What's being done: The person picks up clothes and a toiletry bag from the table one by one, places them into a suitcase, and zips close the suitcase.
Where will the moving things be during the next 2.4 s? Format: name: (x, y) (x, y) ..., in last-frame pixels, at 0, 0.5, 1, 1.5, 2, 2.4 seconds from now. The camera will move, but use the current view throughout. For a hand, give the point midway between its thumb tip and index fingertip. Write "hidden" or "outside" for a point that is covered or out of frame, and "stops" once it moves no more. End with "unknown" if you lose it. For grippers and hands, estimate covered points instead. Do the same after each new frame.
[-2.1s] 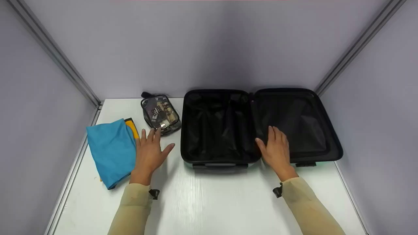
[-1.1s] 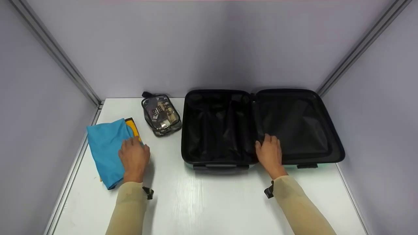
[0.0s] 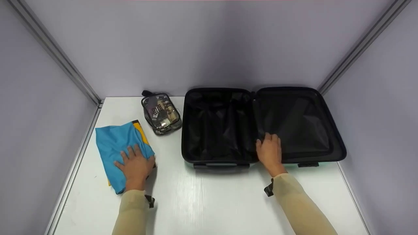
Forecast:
blue folded garment: (122, 153) (135, 157) (137, 159) (139, 158) (139, 155) (142, 146)
yellow folded garment: (142, 133) (155, 142) stops
dark brown folded garment: (135, 121) (149, 127) hidden hidden hidden (144, 187)
left hand: (142, 150) (144, 154) (115, 159) (122, 155) (123, 149) (129, 133)

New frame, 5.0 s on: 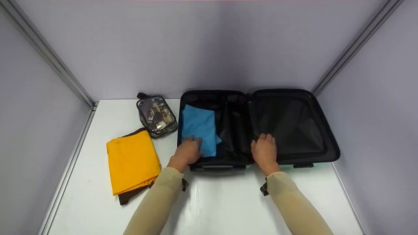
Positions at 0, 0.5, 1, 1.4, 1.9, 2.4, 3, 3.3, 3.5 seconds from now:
yellow folded garment: (133, 162) (133, 162) (133, 162) (134, 161) (133, 162) (135, 158) (137, 153) (136, 144) (139, 135)
left hand: (201, 146) (176, 138) (126, 151) (113, 160) (112, 164) (115, 153) (120, 144) (123, 131) (127, 122)

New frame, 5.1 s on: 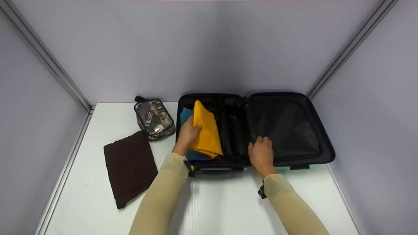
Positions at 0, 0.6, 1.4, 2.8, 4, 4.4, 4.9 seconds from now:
left hand: (198, 120) (197, 138) (199, 144) (130, 149) (109, 168) (117, 156) (115, 165)

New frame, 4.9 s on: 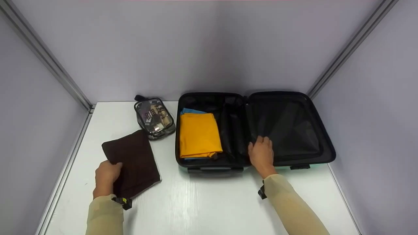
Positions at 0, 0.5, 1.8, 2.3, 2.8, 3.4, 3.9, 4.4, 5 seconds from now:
dark brown folded garment: (132, 164) (132, 160) (133, 163) (138, 161) (136, 162) (137, 162) (138, 163) (138, 158) (146, 144)
left hand: (115, 164) (116, 149) (112, 162) (122, 154) (119, 163) (120, 162) (124, 156) (123, 146) (139, 123)

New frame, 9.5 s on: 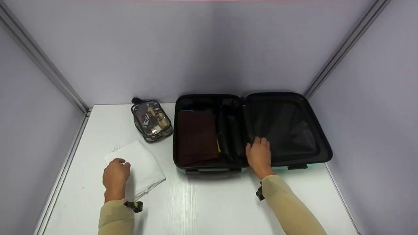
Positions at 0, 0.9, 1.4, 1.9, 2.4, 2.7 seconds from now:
white folded garment: (135, 170) (135, 170) (134, 168) (136, 167) (133, 160) (140, 149)
left hand: (124, 163) (117, 174) (110, 169) (120, 166) (116, 151) (124, 138)

